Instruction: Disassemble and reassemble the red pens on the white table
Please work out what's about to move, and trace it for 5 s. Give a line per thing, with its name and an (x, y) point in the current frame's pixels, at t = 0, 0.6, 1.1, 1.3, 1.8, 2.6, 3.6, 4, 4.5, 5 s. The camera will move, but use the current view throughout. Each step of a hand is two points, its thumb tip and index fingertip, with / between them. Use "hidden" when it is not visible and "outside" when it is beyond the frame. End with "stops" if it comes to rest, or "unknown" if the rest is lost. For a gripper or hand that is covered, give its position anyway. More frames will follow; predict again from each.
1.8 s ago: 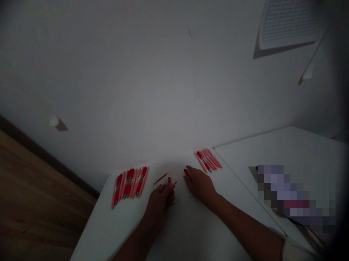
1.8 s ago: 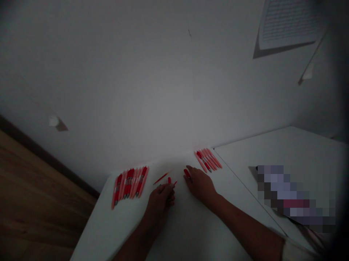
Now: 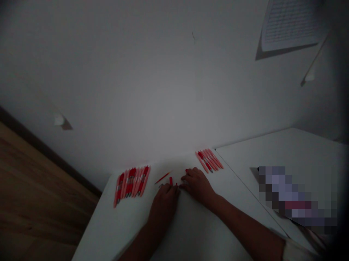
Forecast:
small red pen plunger: (177, 186) (176, 188) (176, 188) (176, 188) (176, 188) (165, 173) (166, 175) (167, 176) (171, 176) (174, 179)
left hand: (178, 192)/(181, 191) (133, 171)/(136, 183) (125, 174)/(118, 193) (126, 173)/(119, 192) (176, 191)/(176, 188) (163, 179)/(161, 177) (165, 180)/(163, 178) (165, 180)/(162, 178) (168, 180)/(167, 178) (171, 183)/(171, 182)
right hand: (181, 186)/(182, 181) (200, 162)/(203, 172) (209, 158)/(210, 174) (209, 158)/(210, 173) (203, 161)/(208, 174) (188, 173)/(189, 173) (184, 184)/(183, 184) (185, 179)/(183, 181) (183, 177)/(182, 178) (181, 179)/(180, 179)

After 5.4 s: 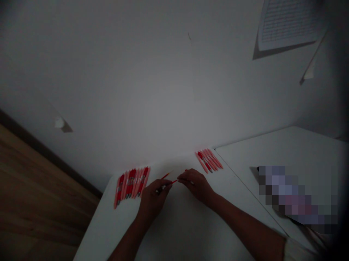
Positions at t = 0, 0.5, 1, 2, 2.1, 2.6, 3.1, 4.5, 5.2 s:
clear pen barrel with red top: (189, 174) (189, 174) (189, 174) (189, 174) (189, 174) (189, 174) (192, 172) (184, 174) (181, 184)
left hand: (170, 185)/(171, 184) (171, 186)/(172, 184) (172, 187)/(173, 185) (173, 187)/(175, 185) (170, 185)/(172, 183) (169, 183)/(170, 181) (169, 184)/(171, 182) (171, 186)/(171, 182) (167, 182)/(166, 174)
right hand: (180, 181)/(178, 180) (179, 183)/(176, 182) (178, 183)/(177, 181) (177, 185)/(177, 185) (183, 175)/(182, 175) (191, 175)/(190, 170) (195, 176)/(192, 172) (181, 177)/(184, 174) (180, 186)/(175, 183)

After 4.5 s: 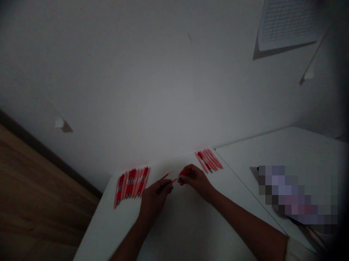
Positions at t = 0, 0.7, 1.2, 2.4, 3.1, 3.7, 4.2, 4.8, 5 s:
clear pen barrel with red top: (184, 174) (181, 185) (187, 169) (188, 171) (184, 173) (184, 175) (186, 171) stops
red pen grip sleeve: (187, 179) (187, 179) (187, 179) (187, 179) (184, 182) (182, 186) (182, 189) stops
left hand: (171, 186)/(171, 182) (168, 182)/(167, 174) (168, 184)/(167, 173) (184, 204)/(192, 191) (185, 203)/(194, 191) (181, 199)/(186, 197) (167, 186)/(169, 183) (168, 189)/(170, 187) (168, 189)/(170, 190)
right hand: (182, 177)/(184, 174) (180, 186)/(175, 183) (187, 171)/(188, 169) (188, 168)/(188, 173) (185, 173)/(185, 176) (183, 175)/(184, 178) (186, 172)/(186, 175) stops

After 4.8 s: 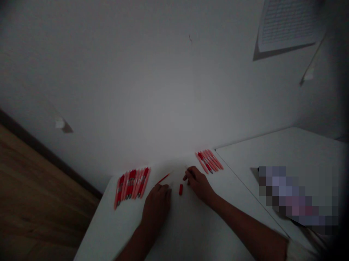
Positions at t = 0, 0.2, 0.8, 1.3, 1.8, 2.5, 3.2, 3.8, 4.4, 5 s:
clear pen barrel with red top: (186, 173) (186, 173) (184, 175) (183, 179) (182, 181) (179, 186) stops
short clear pen tube: hidden hidden (165, 190) (165, 186) (170, 179) (169, 183) (170, 185) stops
left hand: (169, 190)/(170, 188) (169, 190)/(171, 191) (167, 189)/(168, 188) (168, 187)/(168, 184) (167, 181)/(166, 179) (164, 181)/(165, 183) (164, 182)/(164, 184) (165, 182)/(165, 185) (166, 183)/(167, 185) (168, 186)/(165, 189)
right hand: (187, 172)/(187, 175) (187, 173)/(187, 176) (184, 176)/(184, 177) (181, 179)/(182, 182) (181, 182)/(180, 184) (178, 188)/(174, 187) (178, 188)/(175, 187) stops

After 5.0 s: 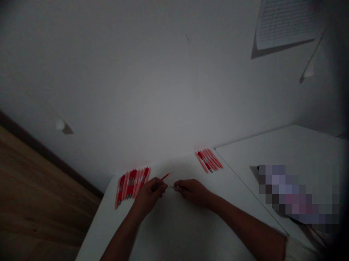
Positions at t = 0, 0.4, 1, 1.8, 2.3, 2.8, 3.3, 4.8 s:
clear pen barrel with red top: (179, 187) (179, 187) (179, 186) (179, 187) (179, 187) (179, 187) (178, 185) (180, 172)
short clear pen tube: (170, 186) (169, 186) (169, 186) (170, 187) (169, 187) (170, 187) (170, 184) (175, 165)
left hand: (168, 185)/(165, 189) (164, 179)/(161, 192) (166, 180)/(162, 192) (167, 184)/(164, 190) (167, 182)/(162, 194) (166, 183)/(164, 192) (152, 175)/(156, 184) (178, 194)/(182, 191)
right hand: (176, 189)/(172, 189) (176, 188)/(173, 189) (176, 188)/(173, 189) (176, 189)/(173, 189) (176, 189)/(172, 189) (176, 189)/(172, 188) (177, 186)/(174, 187) (181, 173)/(179, 175)

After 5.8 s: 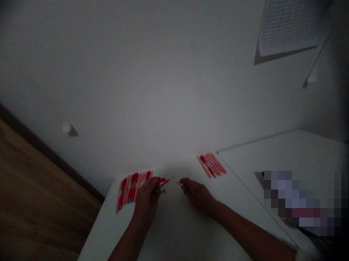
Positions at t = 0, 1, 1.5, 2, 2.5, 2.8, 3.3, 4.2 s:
red pen grip sleeve: (161, 180) (167, 183) (171, 185) (172, 185) (174, 186) (177, 179) stops
red ink refill: (165, 183) (165, 183) (165, 183) (165, 183) (165, 183) (165, 183) (166, 183) (162, 175)
left hand: (157, 180)/(157, 180) (163, 181)/(163, 180) (167, 184)/(167, 181) (169, 185)/(167, 180) (171, 185)/(168, 180) (159, 179)/(158, 176) (160, 186)/(163, 182) (157, 180)/(153, 175)

